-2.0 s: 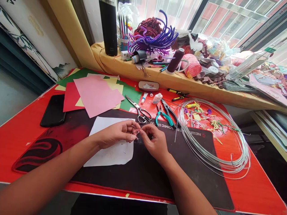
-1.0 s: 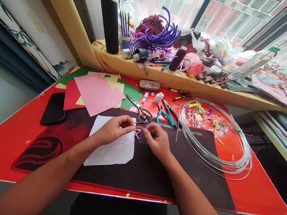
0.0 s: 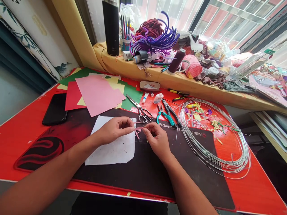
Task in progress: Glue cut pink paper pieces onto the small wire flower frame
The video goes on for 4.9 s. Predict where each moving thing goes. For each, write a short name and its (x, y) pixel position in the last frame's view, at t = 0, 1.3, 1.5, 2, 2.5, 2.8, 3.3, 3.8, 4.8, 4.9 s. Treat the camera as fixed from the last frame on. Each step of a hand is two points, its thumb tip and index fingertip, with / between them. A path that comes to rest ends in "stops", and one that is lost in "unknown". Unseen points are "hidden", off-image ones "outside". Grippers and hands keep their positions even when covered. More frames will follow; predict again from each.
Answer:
small wire flower frame: (137, 132) (137, 132) (137, 132) (136, 130) (136, 130) (136, 131) (136, 133) (132, 131) stops
narrow pink paper strip: (140, 128) (140, 127) (141, 126) (143, 123) (143, 122) (142, 123) (141, 124) (141, 123) (136, 118) (134, 118)
left hand: (137, 128)/(131, 131) (127, 114)/(126, 115) (128, 116)/(128, 116) (128, 119)/(128, 119) (133, 122)/(129, 119) (134, 121)/(130, 119) (133, 121)/(131, 119) (128, 119)/(127, 119) (127, 123)/(125, 123) (127, 122)/(125, 123)
right hand: (143, 129)/(144, 130) (145, 128)/(145, 131) (145, 128)/(146, 131) (150, 124)/(150, 128) (149, 125)/(149, 128) (148, 125)/(148, 128) (147, 126)/(147, 129) (148, 126)/(148, 129) (141, 119)/(142, 122) (139, 119)/(140, 122)

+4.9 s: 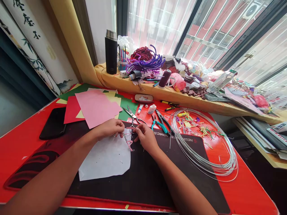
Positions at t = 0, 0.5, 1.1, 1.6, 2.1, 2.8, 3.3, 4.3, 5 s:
small wire flower frame: (128, 142) (130, 142) (131, 142) (131, 141) (132, 142) (134, 146) (137, 137) (134, 137) (134, 141)
narrow pink paper strip: (131, 128) (132, 129) (132, 130) (132, 130) (132, 129) (134, 127) (139, 127) (133, 144) (135, 142)
left hand: (124, 132)/(122, 133) (125, 132)/(124, 133) (125, 133)/(124, 134) (125, 133)/(124, 134) (128, 133)/(124, 134) (127, 138)/(126, 138) (131, 130)/(128, 129) (138, 132)/(135, 131) (142, 136)/(139, 136)
right hand: (135, 129)/(136, 131) (138, 129)/(137, 130) (138, 129)/(137, 131) (138, 130)/(137, 130) (136, 129)/(135, 130) (140, 127)/(139, 128) (143, 127)/(144, 131) (138, 143)/(140, 145) (139, 141)/(140, 143)

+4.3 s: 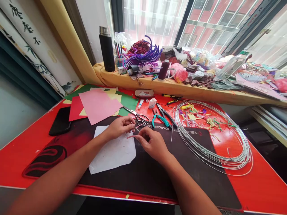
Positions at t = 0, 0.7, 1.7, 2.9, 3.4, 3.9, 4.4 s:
left hand: (137, 126)/(135, 125) (140, 129)/(138, 129) (140, 129)/(138, 130) (141, 129)/(138, 130) (142, 128)/(139, 130) (142, 128)/(138, 129) (141, 127)/(137, 127)
right hand: (136, 135)/(139, 138) (138, 134)/(140, 136) (139, 134)/(140, 136) (139, 133)/(141, 136) (139, 132)/(141, 135) (139, 133)/(141, 135) (141, 129)/(141, 133)

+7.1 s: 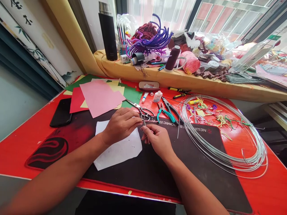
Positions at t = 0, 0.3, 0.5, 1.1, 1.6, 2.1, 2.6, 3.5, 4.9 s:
left hand: (141, 122)/(142, 122) (141, 122)/(141, 122) (141, 121)/(141, 123) (141, 122)/(141, 123) (141, 122)/(141, 123) (142, 121)/(142, 123) (141, 121)/(141, 123) (140, 122)/(140, 124) (140, 120)/(139, 116)

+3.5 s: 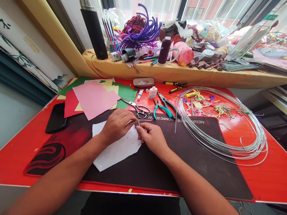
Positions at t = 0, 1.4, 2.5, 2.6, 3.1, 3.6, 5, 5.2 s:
small wire flower frame: (139, 130) (143, 125) (143, 126) (143, 126) (142, 126) stops
left hand: (135, 120)/(136, 122) (134, 118)/(133, 114) (133, 118)/(132, 116) (133, 118)/(132, 116) (134, 117)/(132, 118) (133, 117)/(132, 119) (136, 119)/(134, 118) (136, 119)/(135, 119)
right hand: (137, 127)/(138, 135) (140, 122)/(140, 129) (139, 123)/(139, 130) stops

